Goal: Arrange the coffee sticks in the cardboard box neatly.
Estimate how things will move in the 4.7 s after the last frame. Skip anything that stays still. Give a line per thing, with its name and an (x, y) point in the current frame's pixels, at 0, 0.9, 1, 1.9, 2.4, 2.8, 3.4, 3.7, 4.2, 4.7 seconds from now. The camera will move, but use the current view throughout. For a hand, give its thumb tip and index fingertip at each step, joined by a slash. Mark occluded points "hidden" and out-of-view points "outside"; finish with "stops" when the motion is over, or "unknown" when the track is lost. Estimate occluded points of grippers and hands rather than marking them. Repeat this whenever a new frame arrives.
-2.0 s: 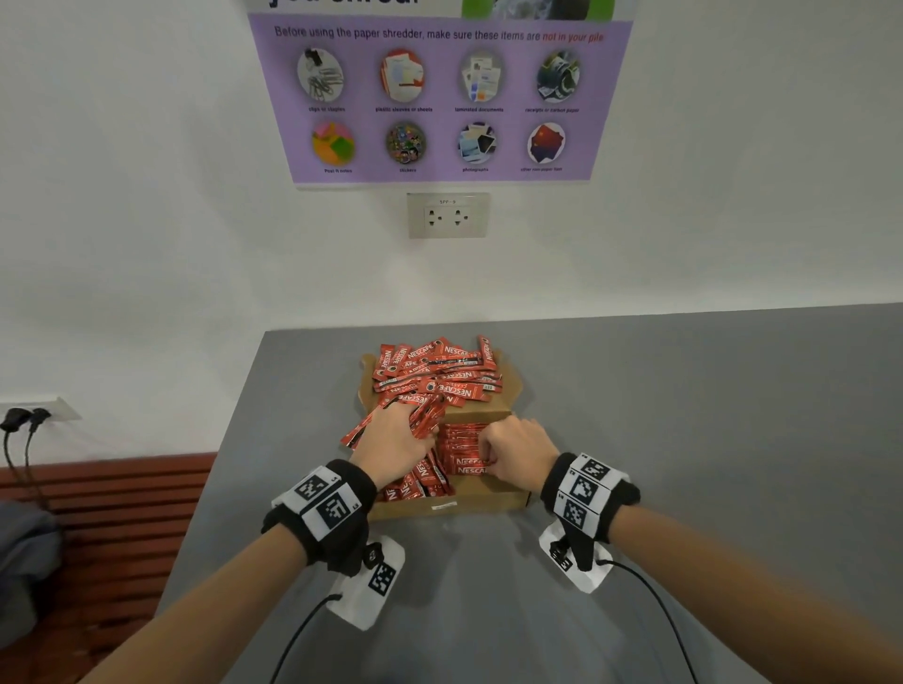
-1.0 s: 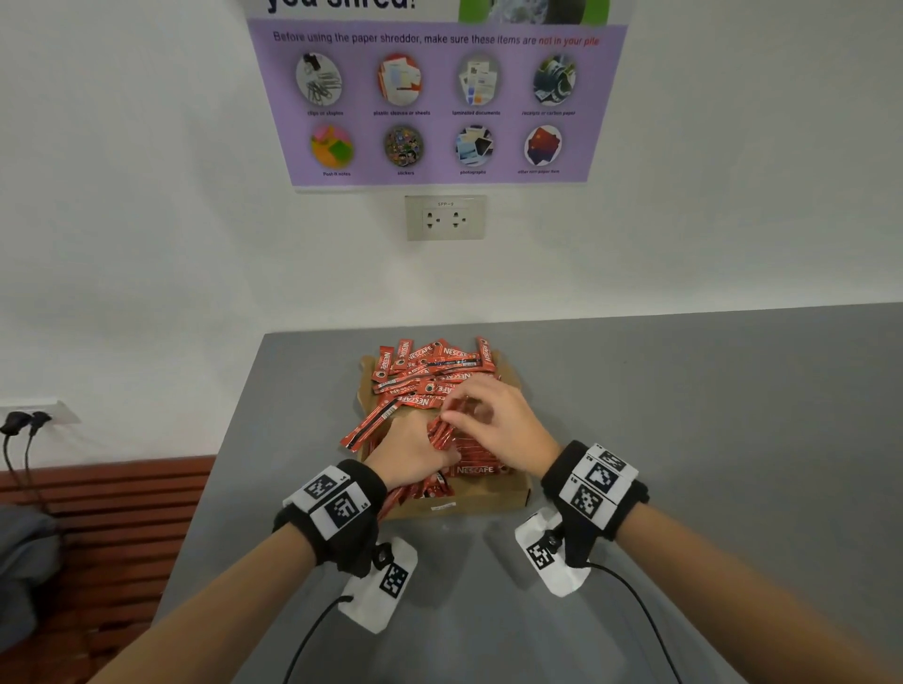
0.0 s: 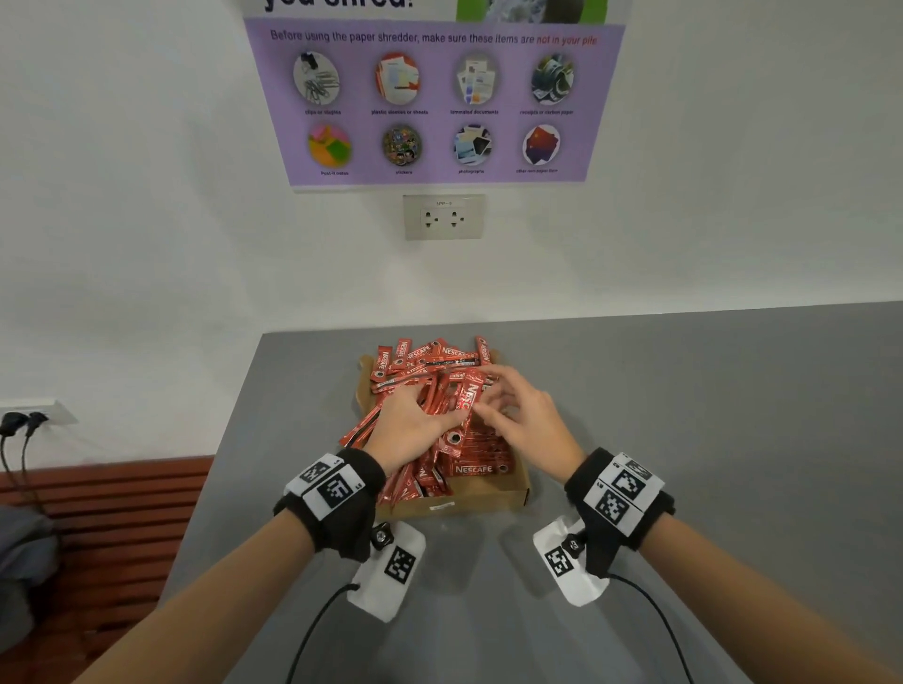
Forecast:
bunch of red coffee sticks: (426, 403) (409, 419) (413, 419) (420, 419) (414, 432) (407, 431) (435, 428) (431, 422) (449, 439) (455, 448)
red Nescafe coffee stick: (460, 413) (457, 447) (454, 448) (468, 465) hidden hidden hidden hidden hidden hidden
red Nescafe coffee stick: hidden hidden hidden hidden hidden (439, 406) (470, 418) (473, 421) (468, 457) (475, 476)
left hand: (472, 407)/(462, 394) (428, 431)/(433, 426) (430, 431)/(437, 425) (439, 432)/(442, 430) (439, 387)/(442, 403) (447, 391)/(441, 405) (475, 441)/(465, 439) (454, 443)/(458, 436) (460, 467)/(454, 450) (461, 475)/(458, 450)
right hand: (472, 404)/(476, 368) (485, 461)/(479, 469) (484, 460)/(476, 469) (499, 459)/(494, 457) (435, 437)/(451, 452) (449, 426)/(457, 417) (469, 405)/(491, 349) (472, 426)/(477, 422) (487, 463)/(480, 465) (501, 471)/(505, 457)

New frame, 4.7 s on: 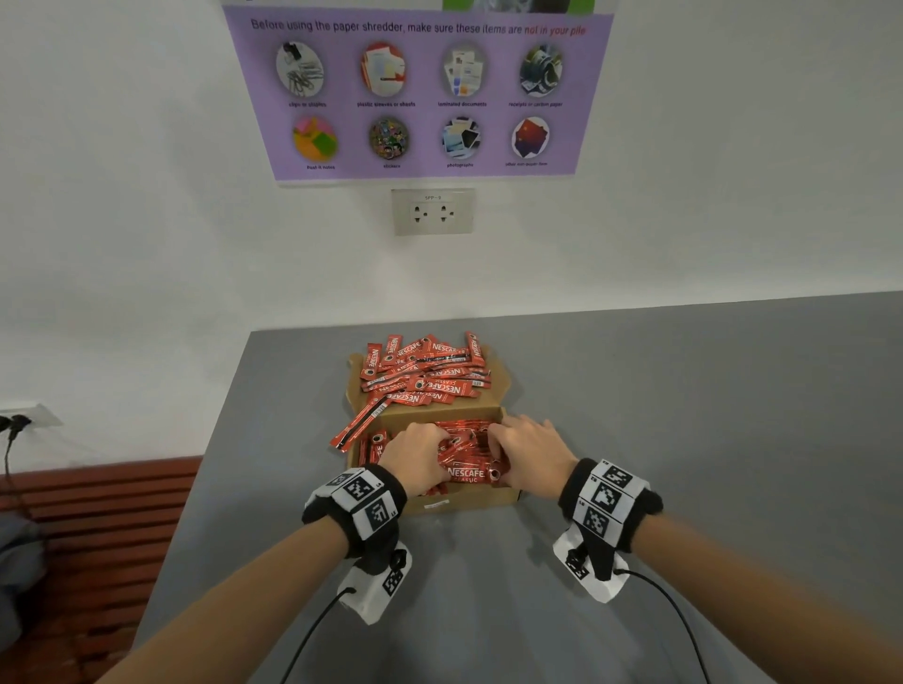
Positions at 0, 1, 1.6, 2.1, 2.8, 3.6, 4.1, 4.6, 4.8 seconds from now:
bunch of red coffee sticks: (447, 444) (403, 367) (356, 355) (372, 370) (411, 404) (435, 440) (444, 450) (421, 410) (428, 429)
red Nescafe coffee stick: hidden hidden (446, 429) (433, 424) (481, 410) (473, 453) (470, 461) hidden hidden
left hand: (454, 471)/(451, 447) (431, 347)/(433, 359) (372, 330)/(381, 342) (386, 347)/(392, 357) (448, 413)/(444, 407) (445, 462)/(448, 458) (454, 477)/(452, 461) (440, 418)/(442, 415) (439, 451)/(445, 432)
right hand: (494, 466)/(497, 453) (411, 440)/(426, 438) (451, 431)/(445, 423) (417, 438)/(421, 423) (464, 423)/(461, 407) (478, 468)/(479, 455) (472, 468)/(483, 455) (479, 445)/(467, 431) (481, 455)/(479, 448)

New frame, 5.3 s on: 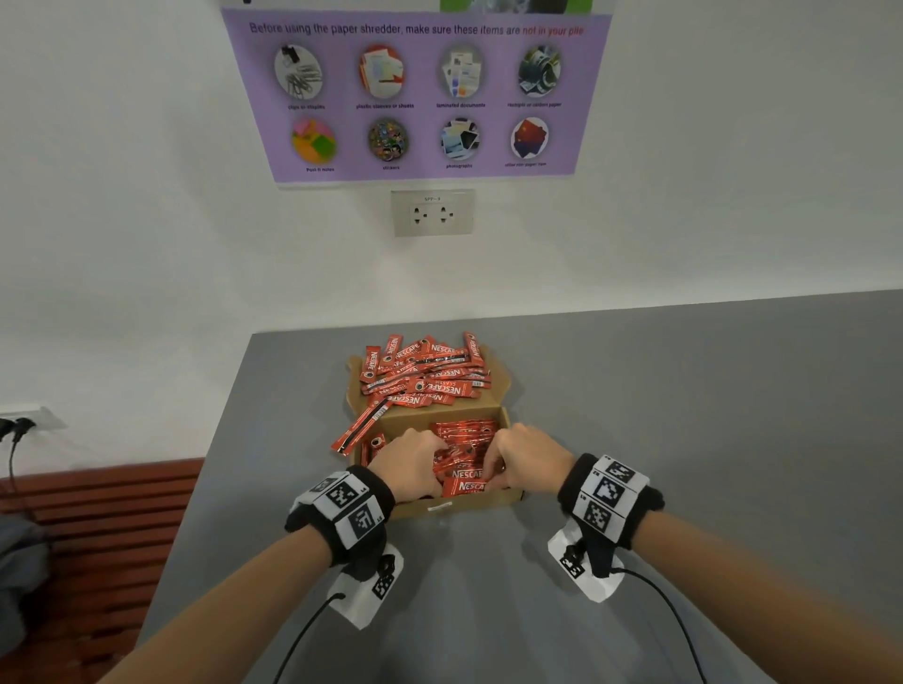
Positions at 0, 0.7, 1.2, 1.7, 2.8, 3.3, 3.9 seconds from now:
left hand: (443, 488)/(448, 453) (449, 472)/(454, 452) (449, 469)/(453, 461) (449, 467)/(446, 464) (453, 466)/(449, 461) (455, 480)/(452, 462) (451, 476)/(453, 456)
right hand: (483, 487)/(481, 477) (480, 466)/(488, 460) (488, 472)/(495, 465) (484, 473)/(486, 474) (485, 470)/(491, 474) (491, 480)/(491, 454) (503, 473)/(499, 459)

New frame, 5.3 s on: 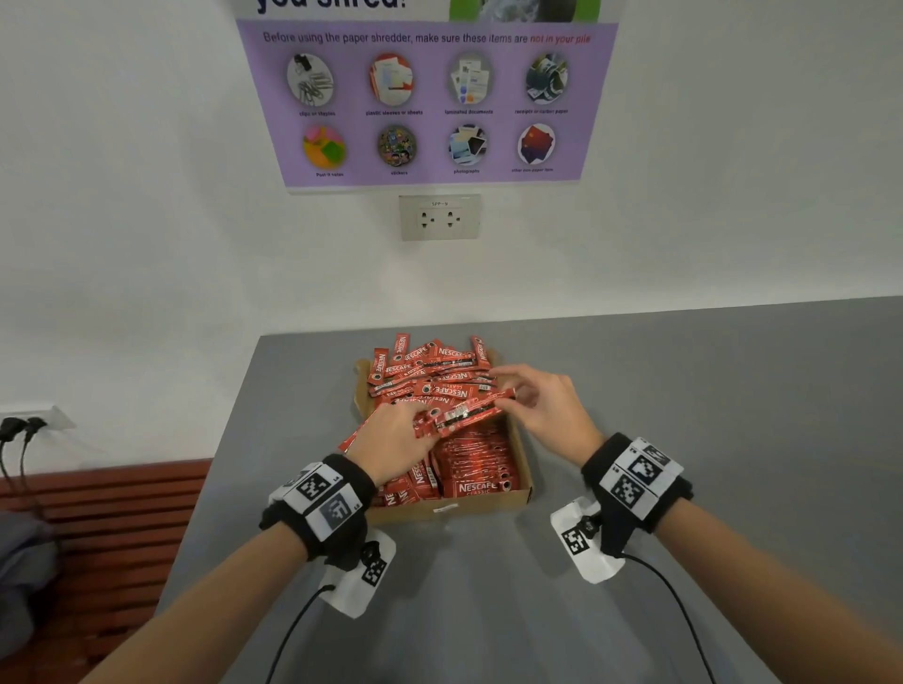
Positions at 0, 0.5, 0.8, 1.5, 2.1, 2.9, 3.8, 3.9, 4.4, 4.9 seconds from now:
bunch of red coffee sticks: (425, 422) (446, 414) (436, 390) (426, 408) (450, 436) (435, 432) (427, 426) (432, 425) (425, 418) hidden
red Nescafe coffee stick: (470, 409) (473, 411) hidden hidden (474, 460) (473, 485) hidden hidden hidden hidden
red Nescafe coffee stick: hidden hidden hidden hidden hidden hidden (471, 434) (465, 431) (477, 438) (487, 458)
left hand: (442, 428)/(441, 418) (483, 433)/(477, 399) (458, 377)/(470, 381) (461, 388)/(463, 420) (472, 441)/(462, 446) (450, 438)/(448, 444) (458, 434)/(460, 431) (458, 432)/(462, 425) (458, 424)/(462, 415) (453, 489)/(448, 479)
right hand: (494, 400)/(487, 372) (485, 401)/(477, 389) (468, 398)/(466, 364) (502, 399)/(475, 376) (490, 457)/(485, 451) (476, 469)/(480, 464) (489, 408)/(478, 421) (471, 431)/(465, 432) (473, 447)/(469, 441) (497, 463)/(496, 457)

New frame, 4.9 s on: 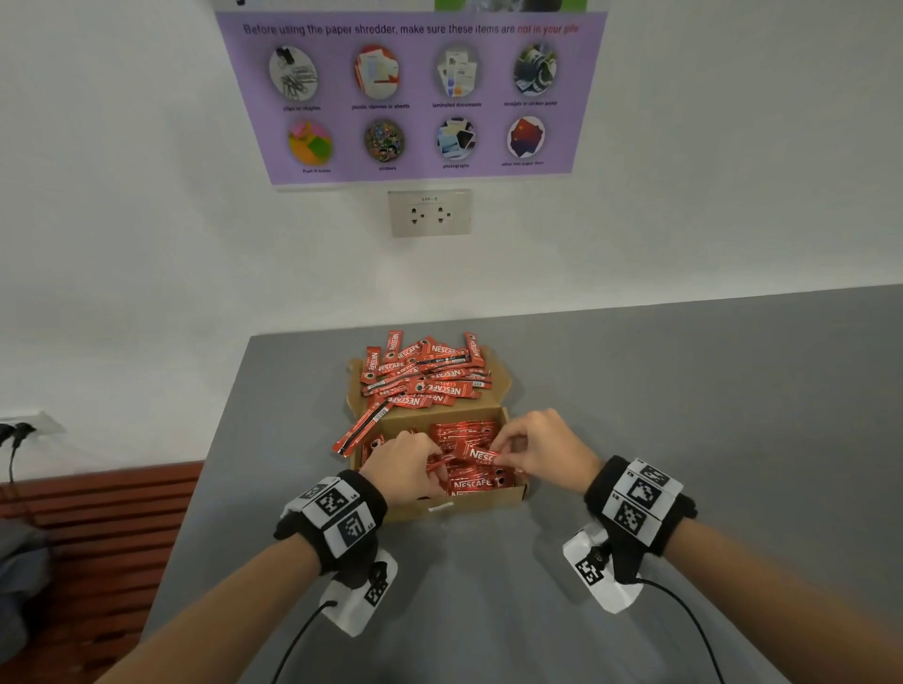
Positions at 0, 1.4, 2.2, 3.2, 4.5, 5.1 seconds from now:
red Nescafe coffee stick: (481, 456) (460, 461) hidden hidden hidden hidden
red Nescafe coffee stick: hidden hidden (449, 443) (479, 449) (470, 462) hidden
left hand: (447, 488)/(442, 477) (449, 479)/(440, 489) (459, 451)/(457, 425) (447, 488)/(444, 472) (455, 486)/(453, 489) (434, 389)/(449, 397)
right hand: (491, 461)/(490, 454) (482, 470)/(489, 475) (453, 426)/(451, 429) (493, 453)/(493, 451) (493, 486)/(487, 486) (452, 439)/(451, 436)

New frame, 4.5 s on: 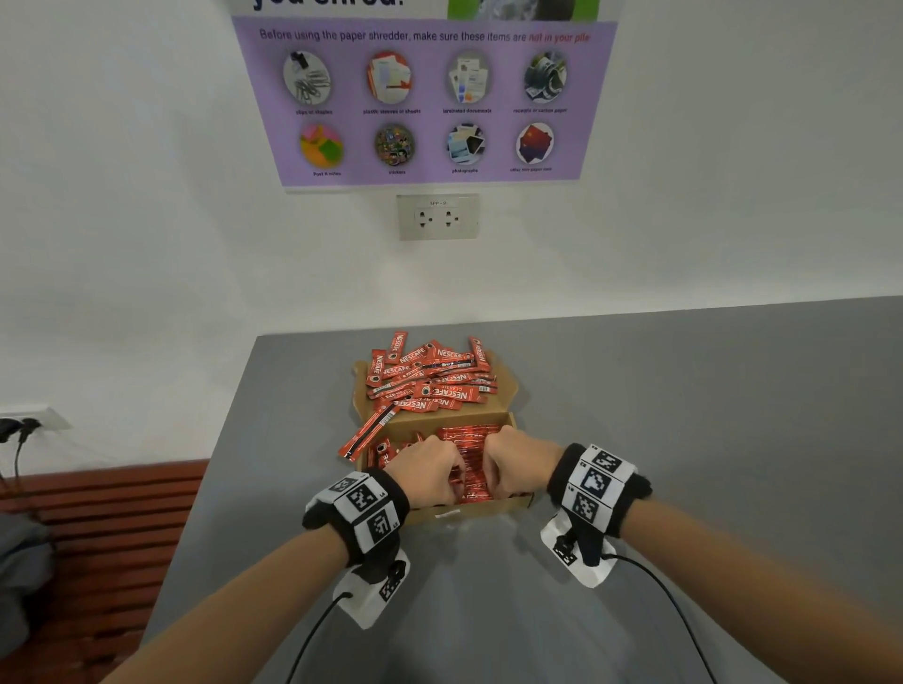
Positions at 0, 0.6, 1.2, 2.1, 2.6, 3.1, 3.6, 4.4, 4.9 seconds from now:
red Nescafe coffee stick: hidden hidden (448, 425) (483, 410) (478, 410) hidden hidden hidden hidden
left hand: (459, 489)/(457, 492) (440, 392)/(454, 400) (429, 378)/(436, 408) (455, 438)/(459, 421) (454, 440)/(459, 423) (452, 455)/(460, 433) (441, 446)/(455, 430) (449, 447)/(454, 432) (440, 459)/(443, 460)
right hand: (497, 490)/(491, 490) (457, 442)/(456, 439) (459, 430)/(463, 432) (479, 401)/(486, 401) (482, 403)/(478, 401) (472, 412)/(470, 416) (477, 408)/(473, 418) (497, 421)/(495, 422) (479, 496)/(479, 481)

